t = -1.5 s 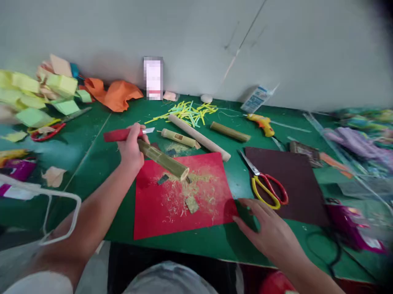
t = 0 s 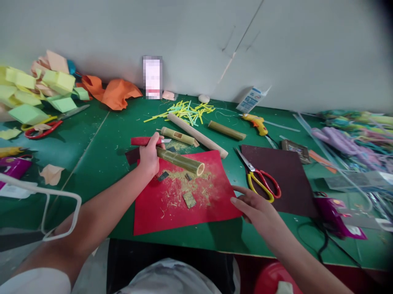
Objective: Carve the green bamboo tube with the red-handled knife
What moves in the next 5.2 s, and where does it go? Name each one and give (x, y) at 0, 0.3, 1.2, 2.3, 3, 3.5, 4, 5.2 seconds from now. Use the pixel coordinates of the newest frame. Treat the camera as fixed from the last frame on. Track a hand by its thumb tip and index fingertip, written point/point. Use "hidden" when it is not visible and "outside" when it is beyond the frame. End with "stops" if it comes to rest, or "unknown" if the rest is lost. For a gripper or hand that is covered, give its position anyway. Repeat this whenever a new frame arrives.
red-handled carving knife: (147, 141) (146, 141) (146, 140) (130, 132) (139, 135) (141, 135) (144, 138) (154, 151)
green bamboo tube with scored marks: (180, 161) (178, 158) (176, 155) (161, 146) (174, 163) (174, 165) (175, 166) (184, 172)
red paper sheet: (185, 193) (184, 193) (188, 193) (189, 192) (182, 184) (187, 189) stops
left hand: (158, 131)/(161, 138) (156, 130)/(159, 137) (156, 128)/(158, 136) (140, 119)/(142, 127) (154, 125)/(156, 132) (156, 127)/(158, 133) (157, 129)/(159, 135) (172, 142)/(170, 142)
right hand: (229, 195)/(228, 187) (226, 194)/(222, 180) (242, 211)/(229, 199) (238, 208)/(230, 204) (236, 219)/(223, 208) (222, 182)/(221, 171) (219, 151)/(220, 144) (192, 181)/(189, 173)

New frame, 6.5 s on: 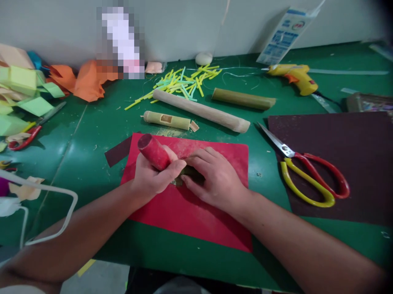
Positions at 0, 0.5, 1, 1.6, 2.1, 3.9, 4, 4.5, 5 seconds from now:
red-handled carving knife: (158, 156) (155, 154) (157, 143) (157, 145) (151, 146) (142, 166) (143, 164) (153, 163) (143, 172)
green bamboo tube with scored marks: (187, 171) (184, 169) (182, 167) (182, 168) (180, 168) (180, 167) (180, 166) (184, 166) (188, 161)
left hand: (185, 159)/(176, 169) (180, 160)/(175, 166) (179, 148)/(172, 161) (178, 151)/(169, 166) (172, 146)/(168, 160) (170, 152)/(172, 145) (170, 149)/(171, 141) (180, 154)/(180, 152) (176, 160)/(173, 154)
right hand: (184, 175)/(183, 167) (184, 175)/(183, 166) (184, 173)/(182, 165) (184, 174)/(183, 166) (185, 174)/(185, 168) (187, 174)/(187, 165) (186, 174)/(187, 165) (187, 173)/(188, 164) (192, 168)/(196, 164)

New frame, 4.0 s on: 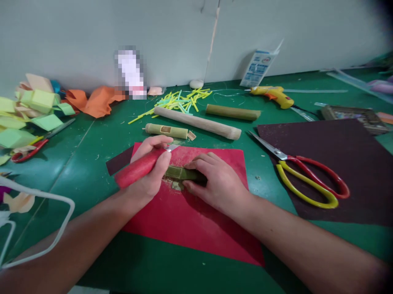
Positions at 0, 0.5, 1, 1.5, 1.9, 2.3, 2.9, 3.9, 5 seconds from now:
red-handled carving knife: (144, 166) (154, 166) (144, 173) (154, 172) (154, 169) (154, 170) (155, 170) (164, 199) (157, 174)
green bamboo tube with scored marks: (180, 173) (184, 173) (187, 166) (188, 168) (191, 168) (190, 169) (190, 169) (183, 154) (192, 145)
left hand: (170, 150)/(170, 145) (179, 157)/(179, 155) (175, 161)/(172, 157) (182, 162)/(181, 158) (182, 162)/(184, 163) (183, 162)/(185, 164) (183, 161)/(184, 163) (193, 176)/(193, 170) (173, 167)/(191, 158)
right hand: (185, 181)/(186, 172) (187, 179)/(187, 171) (191, 173)/(195, 169) (191, 174)/(197, 171) (189, 173)/(196, 171) (189, 174)/(194, 171) (188, 174)/(194, 171) (194, 171)/(191, 159) (193, 163)/(193, 149)

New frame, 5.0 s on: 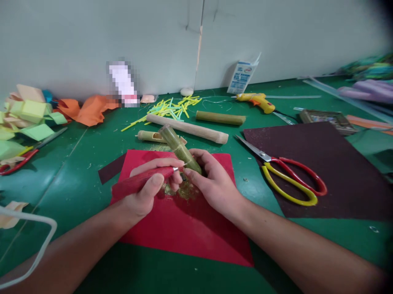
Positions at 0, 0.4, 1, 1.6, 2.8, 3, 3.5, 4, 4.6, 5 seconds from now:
red-handled carving knife: (146, 180) (148, 180) (151, 180) (155, 184) (156, 204) (156, 204) (155, 203) (155, 210) (152, 215) (151, 216)
green bamboo tube with scored marks: (181, 151) (186, 157) (189, 157) (191, 157) (192, 146) (193, 147) (189, 148) stops
left hand: (161, 173)/(179, 163) (168, 171)/(177, 164) (176, 176)/(178, 170) (177, 176)/(180, 168) (176, 189)/(190, 179) (176, 189)/(188, 179) (177, 188)/(191, 179) (176, 187)/(189, 181) (174, 190)/(187, 185) (175, 191)/(187, 186)
right hand: (183, 168)/(183, 155) (183, 170)/(182, 156) (194, 157)/(183, 152) (195, 154)/(183, 154) (184, 167)/(187, 147) (183, 169)/(188, 149) (183, 169)/(188, 152) (180, 174)/(187, 157) (177, 179)/(185, 160) (178, 181)/(183, 160)

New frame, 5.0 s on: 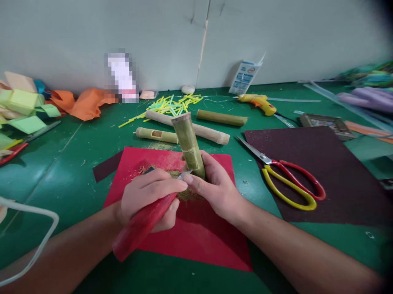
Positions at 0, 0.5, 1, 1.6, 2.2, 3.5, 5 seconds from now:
red-handled carving knife: (149, 220) (143, 227) (147, 229) (137, 236) (145, 236) (133, 205) (141, 165)
green bamboo tube with scored marks: (190, 149) (192, 150) (187, 151) (189, 151) (186, 152) (175, 172) (178, 184)
left hand: (174, 193)/(188, 188) (173, 198)/(185, 191) (177, 197)/(185, 191) (172, 200)/(183, 193) (178, 200)/(185, 194) (169, 182)/(170, 187) (172, 163)/(170, 177)
right hand: (178, 182)/(184, 160) (174, 186)/(185, 167) (177, 182)/(183, 169) (174, 185)/(184, 173) (178, 182)/(181, 168) (180, 185)/(179, 180) (176, 189)/(177, 185)

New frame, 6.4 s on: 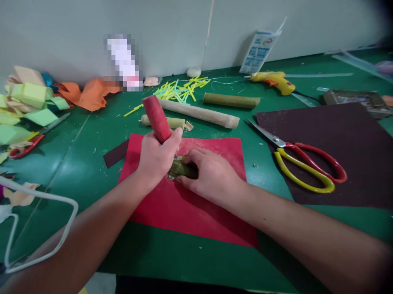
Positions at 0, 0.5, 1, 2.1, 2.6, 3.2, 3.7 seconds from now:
red-handled carving knife: (159, 123) (157, 134) (160, 137) (161, 139) (162, 139) (154, 139) (156, 144)
left hand: (179, 130)/(172, 147) (189, 151)/(176, 161) (189, 156)/(179, 163) (180, 155)/(169, 165) (177, 154)/(157, 165) (174, 153)/(164, 165) (182, 158)/(178, 166)
right hand: (181, 176)/(187, 170) (188, 174)/(181, 166) (189, 174)/(186, 169) (184, 175)/(184, 167) stops

